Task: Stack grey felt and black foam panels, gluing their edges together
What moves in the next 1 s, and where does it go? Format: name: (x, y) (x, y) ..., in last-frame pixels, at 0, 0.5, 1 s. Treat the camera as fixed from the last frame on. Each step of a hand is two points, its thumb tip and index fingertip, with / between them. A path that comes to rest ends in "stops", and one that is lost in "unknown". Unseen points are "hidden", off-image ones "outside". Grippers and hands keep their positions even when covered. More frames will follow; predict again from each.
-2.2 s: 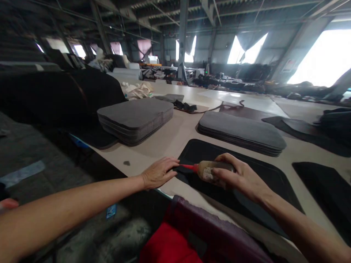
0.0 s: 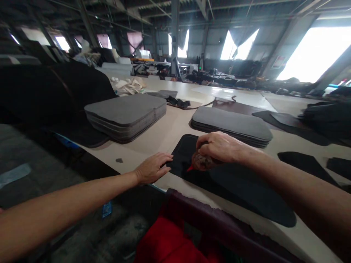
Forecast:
glue bottle with red nozzle: (201, 161) (231, 173) (279, 190)
right hand: (202, 149)/(199, 153) (232, 159)/(228, 165) (285, 174)/(275, 180)

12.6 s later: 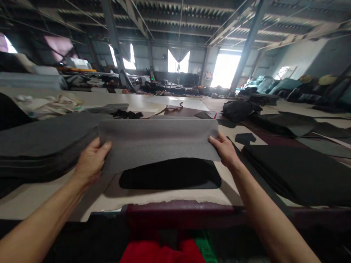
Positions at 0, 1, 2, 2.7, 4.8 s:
grey felt panel: (160, 141) (170, 164) (169, 164) (169, 165) (179, 169)
left hand: (114, 144)/(113, 138) (133, 157)/(130, 158) unknown
right hand: (209, 139)/(208, 134) (209, 162)/(213, 166) (209, 164)/(212, 167) (210, 164)/(213, 167) (210, 168)/(210, 173)

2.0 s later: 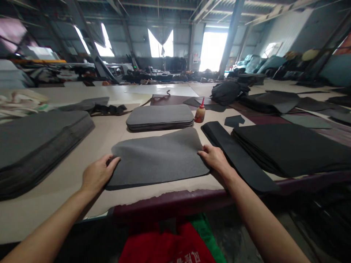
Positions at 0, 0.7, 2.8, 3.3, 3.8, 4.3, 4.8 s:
grey felt panel: (158, 157) (157, 158) (168, 161) (168, 162) (163, 160) (159, 160) (160, 161)

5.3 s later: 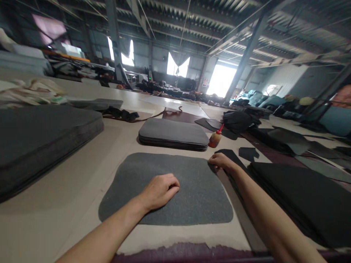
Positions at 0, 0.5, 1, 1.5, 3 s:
grey felt panel: (168, 186) (169, 187) (172, 188) (165, 189) (184, 196)
left hand: (176, 188)/(178, 191) (176, 188)/(178, 191) (176, 191)/(178, 191) (176, 192)/(178, 191) (122, 202)/(124, 205)
right hand: (210, 163)/(211, 164) (212, 161)/(212, 163) (212, 163)/(212, 163) (158, 154)/(155, 155) (200, 218)/(197, 220)

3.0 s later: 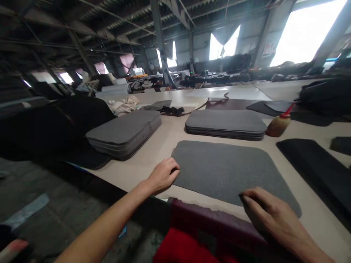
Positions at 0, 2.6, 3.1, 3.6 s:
grey felt panel: (228, 172) (223, 172) (221, 164) (221, 164)
left hand: (178, 169)/(179, 171) (181, 139)/(179, 138) (191, 157)/(192, 150) (194, 158)/(193, 151)

